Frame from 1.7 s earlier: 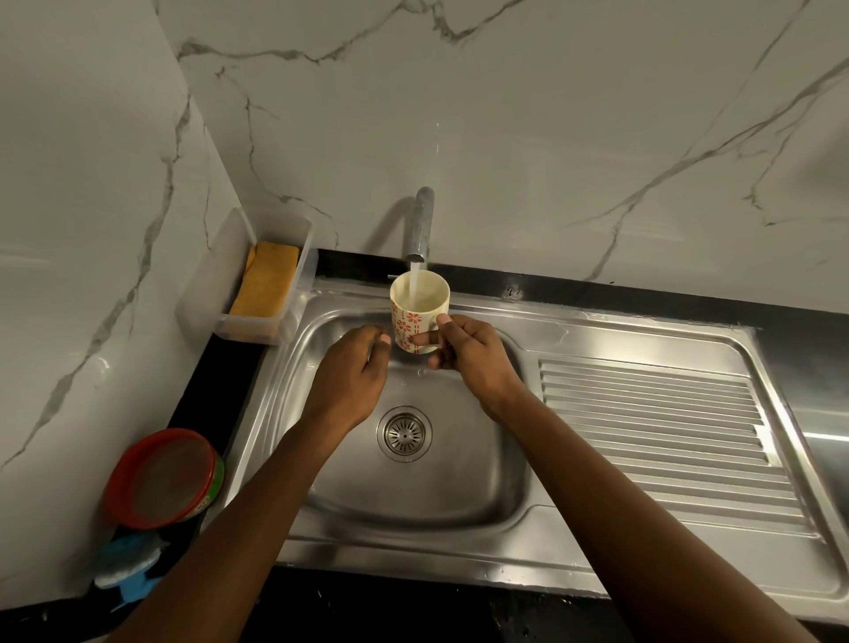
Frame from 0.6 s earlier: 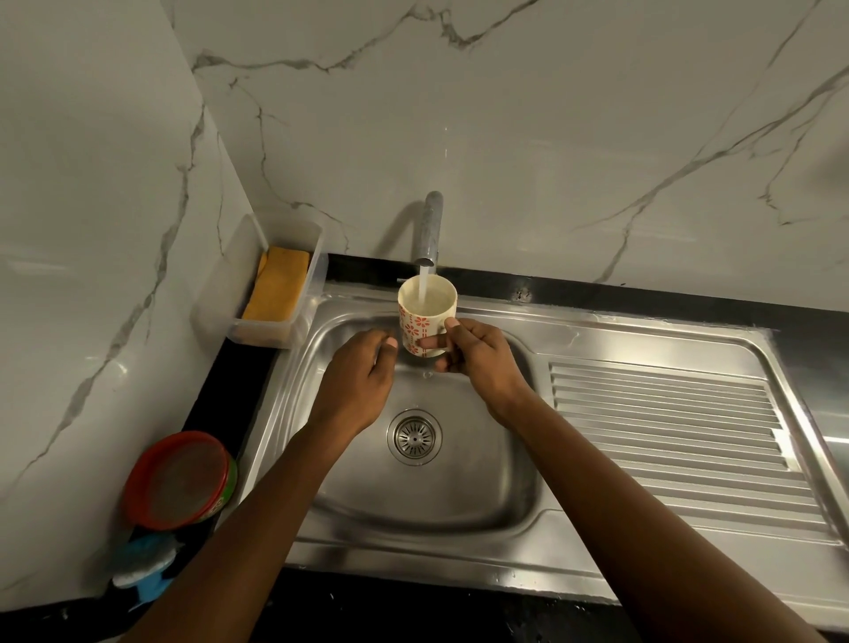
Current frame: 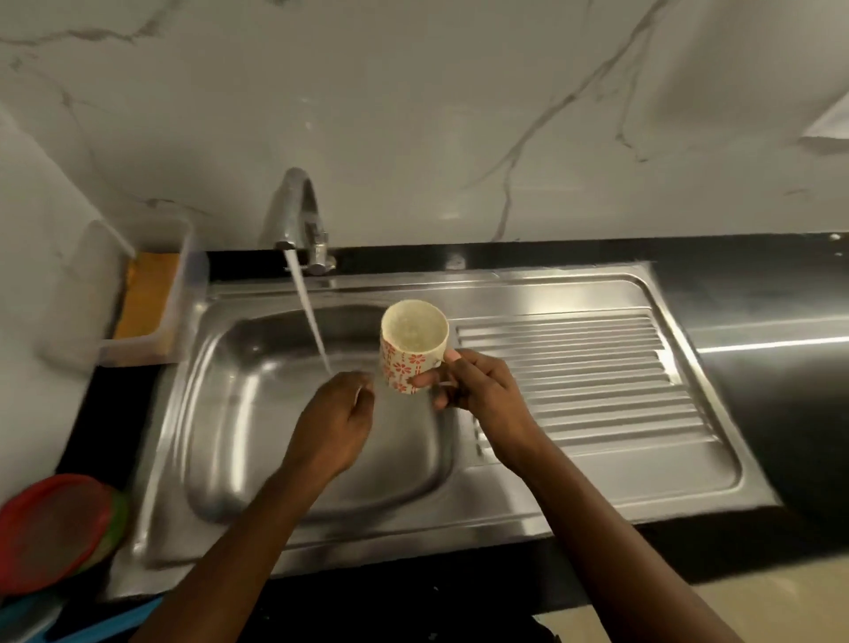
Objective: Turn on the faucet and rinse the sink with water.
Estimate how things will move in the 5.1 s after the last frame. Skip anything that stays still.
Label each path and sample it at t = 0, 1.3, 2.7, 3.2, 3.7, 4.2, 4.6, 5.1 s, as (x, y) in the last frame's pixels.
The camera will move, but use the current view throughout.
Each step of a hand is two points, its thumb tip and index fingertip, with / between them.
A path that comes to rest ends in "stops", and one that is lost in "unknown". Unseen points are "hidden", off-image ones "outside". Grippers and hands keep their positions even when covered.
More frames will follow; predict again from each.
cream mug with red flowers: (414, 346) (707, 401) (671, 335) (767, 339) (711, 341) (749, 350) (744, 364) (687, 365)
left hand: (366, 387)/(372, 378) (589, 404)/(552, 370) (583, 360)/(546, 334) (673, 323)/(654, 293) (494, 316)/(465, 296) (673, 395)/(651, 352) (587, 386)/(564, 356) (609, 439)/(582, 397)
right hand: (450, 353)/(425, 366) (721, 386)/(723, 422) (694, 322)/(682, 343) (816, 346)/(789, 357) (756, 344)/(730, 360) (803, 355)/(772, 370) (796, 370)/(768, 388) (734, 363)/(708, 382)

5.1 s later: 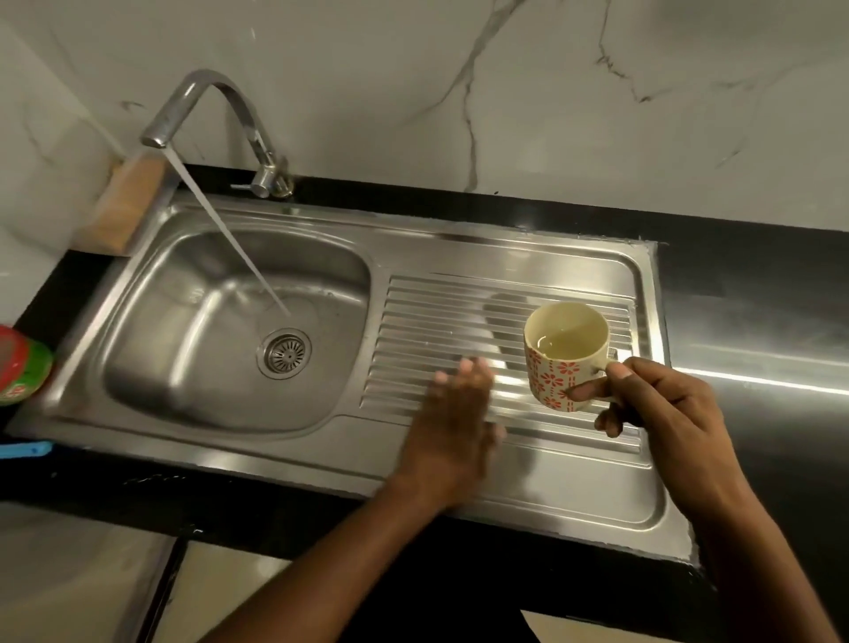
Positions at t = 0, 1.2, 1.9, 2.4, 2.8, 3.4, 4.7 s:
cream mug with red flowers: (566, 355) (200, 328) (228, 339) (259, 360) (224, 368) (248, 343) (272, 335)
left hand: (495, 427)/(486, 375) (157, 373)/(154, 356) (154, 379)/(148, 386) (232, 417)/(211, 432) (225, 416)/(202, 436) (232, 407)/(238, 418) (317, 398)/(336, 393)
right hand: (623, 364)/(588, 382) (202, 304)/(209, 329) (227, 323)/(241, 330) (243, 337)/(267, 337) (224, 354)/(244, 354) (244, 331)/(269, 337) (300, 351)/(290, 340)

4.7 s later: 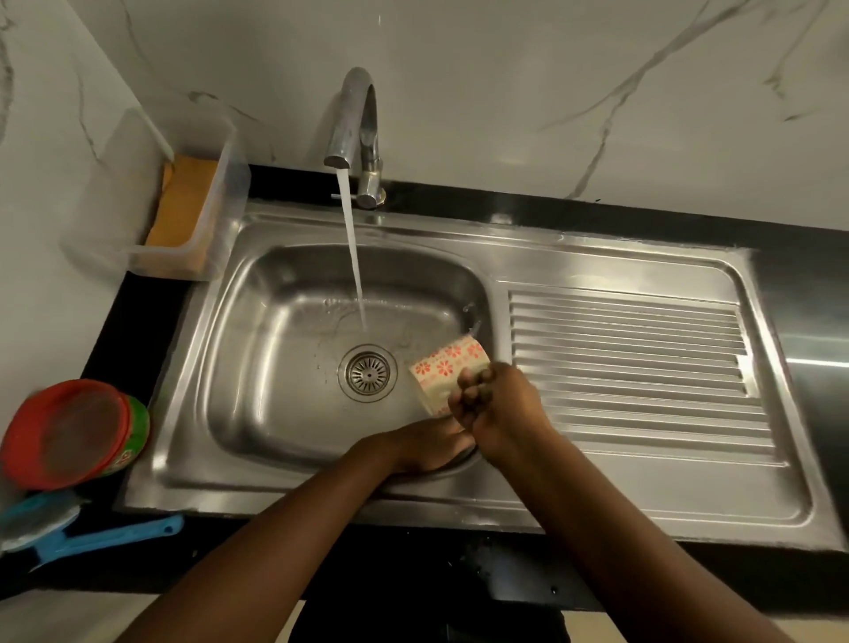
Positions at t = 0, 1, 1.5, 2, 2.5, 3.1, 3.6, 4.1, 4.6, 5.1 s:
cream mug with red flowers: (448, 373) (349, 252) (340, 251) (344, 250) (351, 253) (377, 302) (348, 334) (401, 369) (427, 372) (360, 371)
left hand: (470, 429)/(479, 420) (338, 322)/(353, 323) (324, 311)/(341, 314) (325, 307)/(342, 309) (315, 284)/(334, 285) (315, 279)/(333, 283) (305, 316)/(317, 320) (329, 313)/(341, 319) (302, 333)/(316, 334) (283, 345)/(297, 339)
right hand: (479, 387)/(480, 379) (380, 260)/(369, 290) (372, 255)/(361, 288) (375, 257)/(364, 289) (383, 260)/(370, 291) (404, 307)/(396, 333) (374, 304)/(363, 323) (420, 350)/(408, 355) (445, 355)/(433, 360) (361, 381)/(373, 384)

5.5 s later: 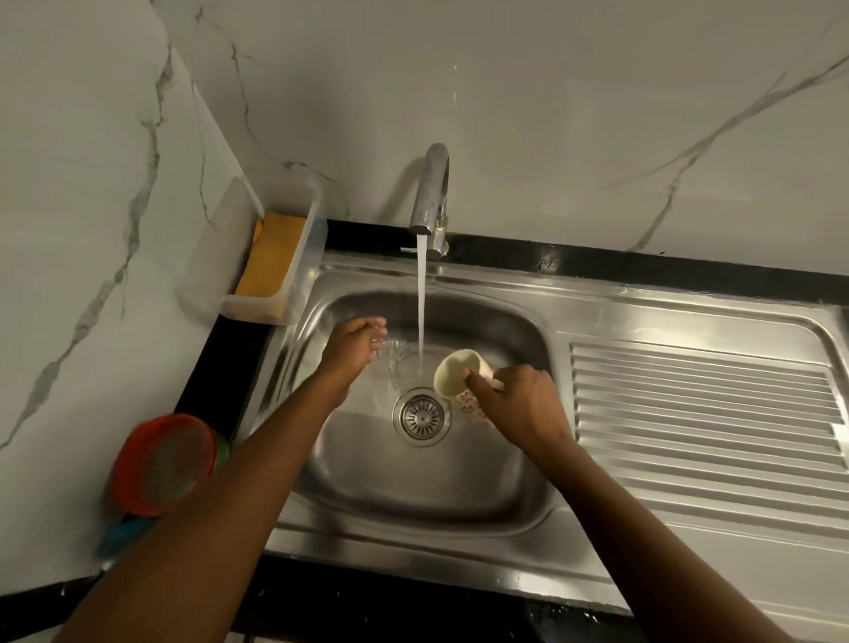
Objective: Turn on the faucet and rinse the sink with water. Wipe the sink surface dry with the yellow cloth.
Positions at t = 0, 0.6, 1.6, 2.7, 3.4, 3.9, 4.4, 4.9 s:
cream mug with red flowers: (466, 381) (475, 354) (459, 366) (206, 352) stops
yellow cloth: (269, 259) (269, 259) (269, 259) (269, 259) (269, 259) (261, 257) (304, 318) (342, 575)
left hand: (379, 332)/(389, 326) (399, 262)/(404, 246) (371, 358)/(389, 351) (153, 397)/(174, 393) (180, 389)/(197, 384) (194, 388)/(211, 385) (255, 414)/(274, 402) (281, 493)/(299, 469)
right hand: (470, 369)/(490, 404) (498, 360)/(483, 391) (488, 365)/(486, 405) (199, 343)/(217, 379) (225, 237)/(251, 239) (236, 221)/(249, 226) (275, 307)/(326, 244) outside/(318, 600)

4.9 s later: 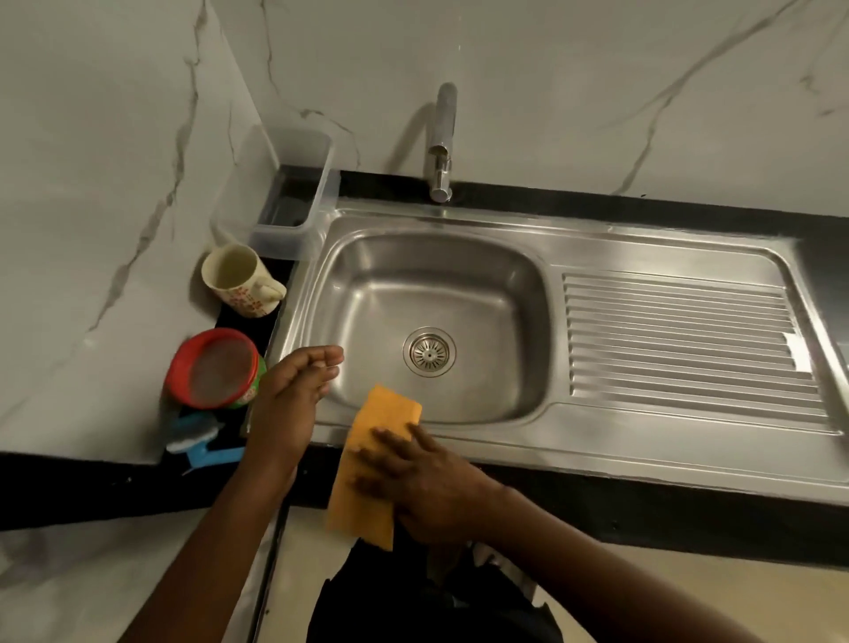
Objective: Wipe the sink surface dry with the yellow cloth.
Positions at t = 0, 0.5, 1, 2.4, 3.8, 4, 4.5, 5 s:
yellow cloth: (371, 464) (378, 459) (587, 481) outside (813, 374) (842, 449) (806, 339) (732, 254)
left hand: (330, 365)/(342, 350) (372, 400)/(393, 384) (446, 412)/(467, 402) (662, 390)/(680, 388) (711, 385)/(728, 384) (719, 382)/(733, 379) (734, 357)/(738, 357) (669, 339)/(680, 336)
right hand: (399, 508)/(355, 473) (358, 480)/(370, 430) (585, 491)/(578, 440) outside (818, 364)/(821, 335) (842, 458)/outside (807, 334)/(810, 308) (731, 236)/(750, 220)

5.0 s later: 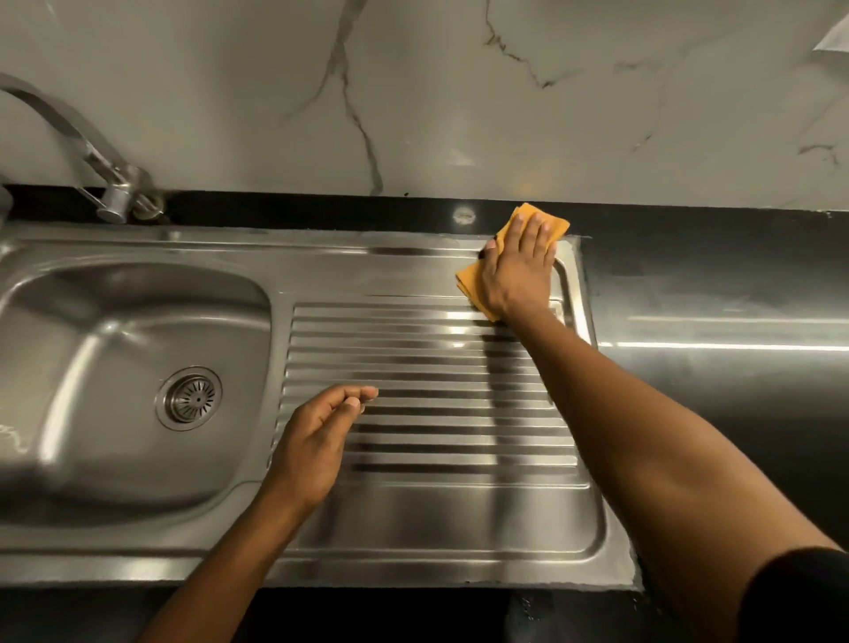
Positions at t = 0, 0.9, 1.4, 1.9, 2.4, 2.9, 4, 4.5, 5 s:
yellow cloth: (513, 259) (520, 303) (327, 289) (429, 315) (450, 313) (389, 335) (309, 348) (530, 354) (305, 357)
left hand: (355, 398)/(374, 391) (262, 412)/(284, 406) (209, 425)/(234, 417) (227, 436)/(261, 423) (262, 418)/(292, 408) (258, 410)/(282, 396) (238, 392)/(261, 381) (252, 401)/(274, 392) (205, 413)/(224, 403)
right hand: (492, 242)/(523, 218) (504, 292)/(529, 262) (296, 298)/(325, 264) (412, 321)/(430, 282) (421, 311)/(455, 286) (379, 333)/(390, 302) (298, 362)/(302, 327) (519, 350)/(541, 320) (272, 373)/(298, 333)

